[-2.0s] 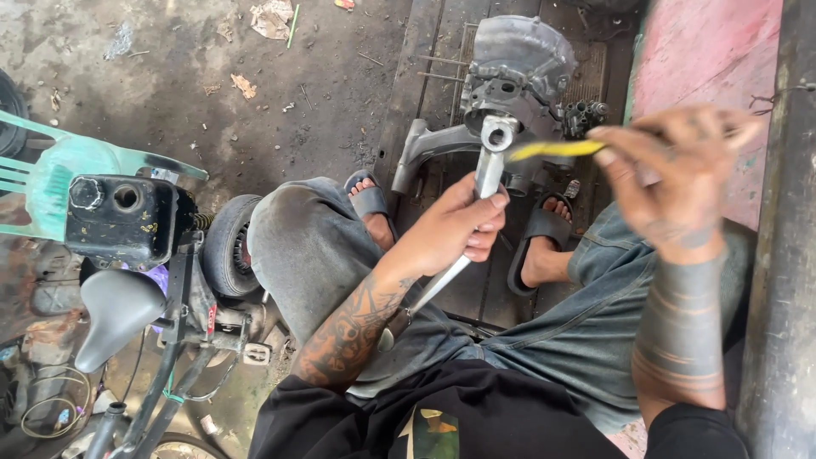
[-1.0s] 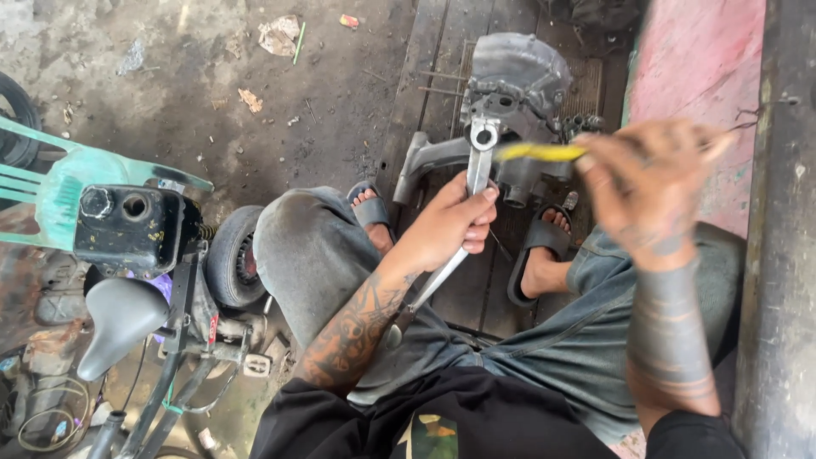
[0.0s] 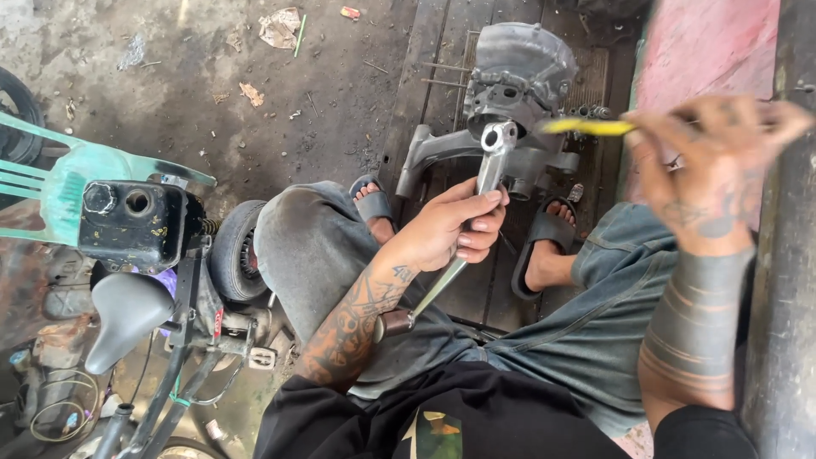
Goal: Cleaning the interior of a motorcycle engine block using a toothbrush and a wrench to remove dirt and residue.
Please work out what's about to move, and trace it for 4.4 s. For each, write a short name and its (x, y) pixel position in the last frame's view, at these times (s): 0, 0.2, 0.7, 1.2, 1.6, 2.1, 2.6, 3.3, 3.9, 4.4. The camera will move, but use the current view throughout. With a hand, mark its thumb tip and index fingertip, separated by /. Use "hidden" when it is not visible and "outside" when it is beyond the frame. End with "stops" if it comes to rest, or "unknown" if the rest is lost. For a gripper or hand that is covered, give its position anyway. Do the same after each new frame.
silver metal kick-start lever: (468, 245) (476, 243) (478, 234) (469, 218) (478, 220) (487, 226) (487, 222) (491, 224) (495, 229) (485, 223)
yellow-handled brush: (607, 128) (571, 151) (611, 118) (559, 127) (553, 128) (517, 147) (522, 148) (520, 149) (504, 160) (541, 131)
left hand: (497, 194)/(502, 205) (506, 200)/(510, 209) (489, 190)/(503, 154) (471, 171)/(475, 135) (476, 172)/(476, 160) (489, 182)/(484, 170) (491, 180)/(485, 169) (491, 184)/(483, 173) (498, 190)/(490, 181) (483, 178)/(477, 168)
right hand: (627, 124)/(630, 115) (592, 152)/(592, 129) (636, 126)/(632, 109) (570, 132)/(564, 117) (566, 135)/(560, 125) (530, 149)/(528, 136) (536, 151)/(535, 136) (535, 153)/(533, 139) (529, 158)/(525, 144) (560, 135)/(557, 122)

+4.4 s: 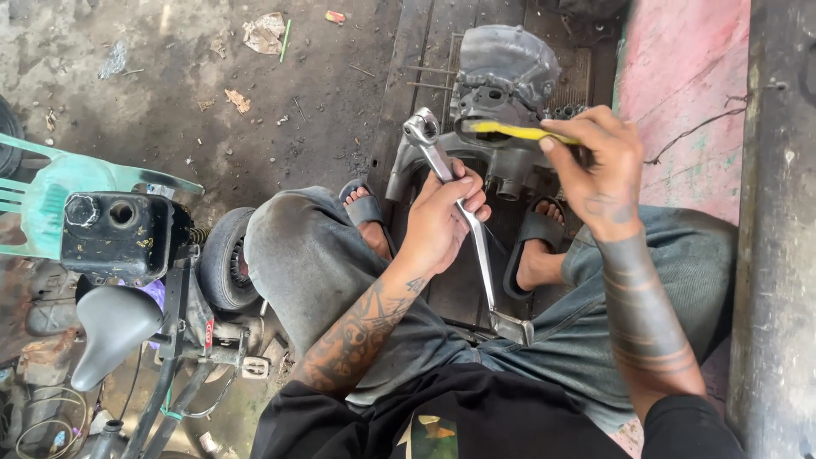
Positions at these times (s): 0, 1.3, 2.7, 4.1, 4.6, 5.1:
yellow-handled brush: (527, 133) (512, 147) (498, 156) (542, 126) (528, 154) (500, 161)
left hand: (471, 181)/(464, 171) (481, 185)/(471, 176) (482, 186)/(475, 176) (487, 193)/(480, 185) (480, 190)/(475, 185) (487, 195)/(485, 183)
right hand: (545, 136)/(542, 124) (529, 150)/(531, 135) (519, 157)/(517, 143) (559, 129)/(564, 114) (545, 158)/(540, 143) (524, 168)/(521, 162)

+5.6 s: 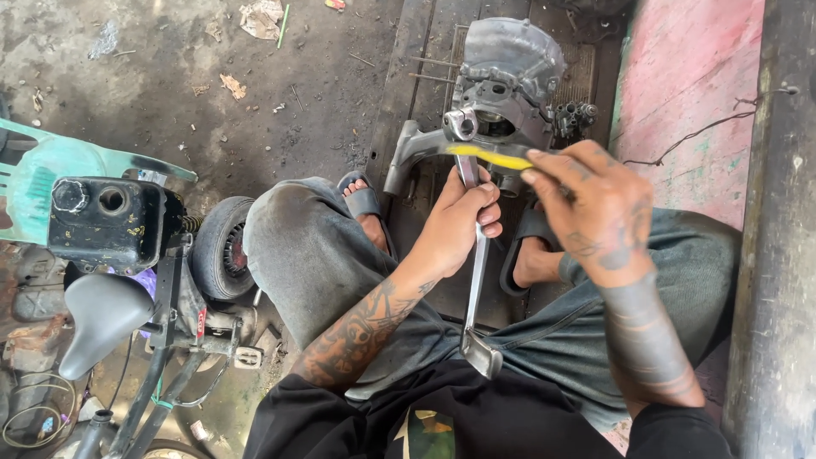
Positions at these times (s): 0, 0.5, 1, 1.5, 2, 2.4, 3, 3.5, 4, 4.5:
silver metal kick-start lever: (481, 237) (493, 231) (499, 230) (494, 230) (496, 241) (486, 242) (481, 242) (487, 243) (476, 241) (479, 247)
yellow-handled brush: (505, 161) (511, 166) (504, 164) (593, 130) (527, 169) (543, 174) (577, 138) (564, 158) (659, 113) (567, 166)
left hand: (490, 192)/(490, 178) (493, 182)/(495, 169) (502, 184)/(500, 170) (497, 182)/(488, 175) (512, 201)/(512, 196) (506, 193)/(506, 184) (506, 192)/(501, 188) (514, 203)/(511, 195) (507, 202)/(503, 195) (509, 215)/(529, 175)
right hand: (532, 170)/(530, 162) (535, 178)/(536, 174) (529, 176)/(526, 172) (610, 145)/(612, 130) (547, 180)/(547, 163) (575, 177)/(571, 157) (598, 140)/(595, 124) (588, 160)/(595, 135) (685, 116)/(697, 102) (591, 164)/(596, 145)

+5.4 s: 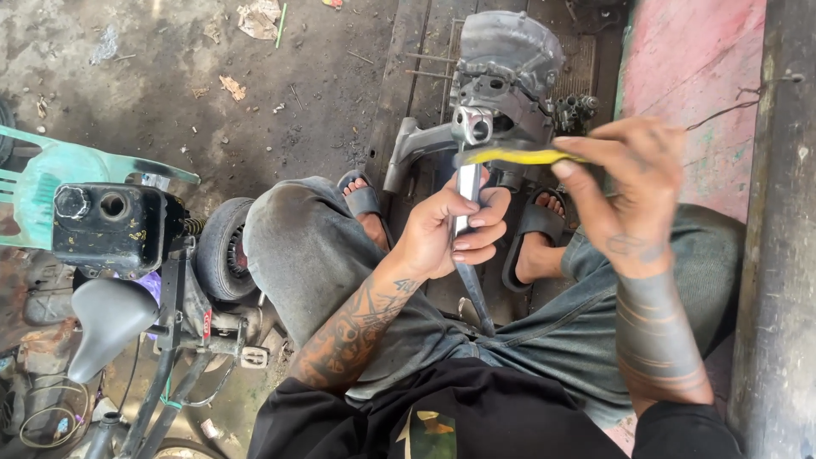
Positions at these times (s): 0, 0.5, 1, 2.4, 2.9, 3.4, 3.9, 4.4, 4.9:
silver metal kick-start lever: (459, 236) (461, 229) (463, 237) (452, 240) (456, 245) (457, 247) (454, 251) (456, 258) (449, 253)
yellow-handled brush: (533, 157) (573, 125) (556, 156) (540, 156) (568, 137) (608, 113) (581, 156) (623, 162) (651, 130)
left hand: (476, 211)/(481, 191) (477, 178)/(467, 182) (479, 174)/(491, 189) (458, 159)/(481, 195) (473, 161)/(488, 202) (477, 164)/(489, 209) (483, 175)/(490, 222) (491, 183)/(484, 232) (488, 182)/(484, 230)
right hand: (556, 160)/(561, 143) (590, 129)/(598, 112) (581, 157)/(584, 138) (562, 159)/(566, 140) (592, 142)/(600, 123) (624, 119)/(644, 104) (609, 157)/(613, 134) (664, 161)/(650, 169) (675, 135)/(695, 117)

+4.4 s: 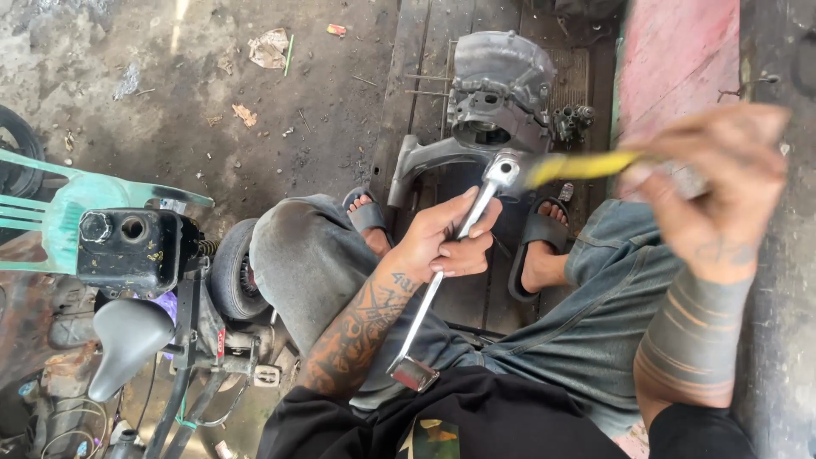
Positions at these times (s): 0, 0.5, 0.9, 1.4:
silver metal kick-start lever: (446, 261) (440, 257) (445, 241) (454, 239)
yellow-handled brush: (599, 164) (625, 134) (585, 168) (577, 193)
left hand: (476, 190)/(472, 236) (473, 189)/(473, 234) (477, 198)/(467, 229) (486, 213)/(467, 238)
right hand: (637, 162)/(626, 170) (646, 138)/(665, 120) (603, 168)/(602, 150) (597, 190)/(591, 168)

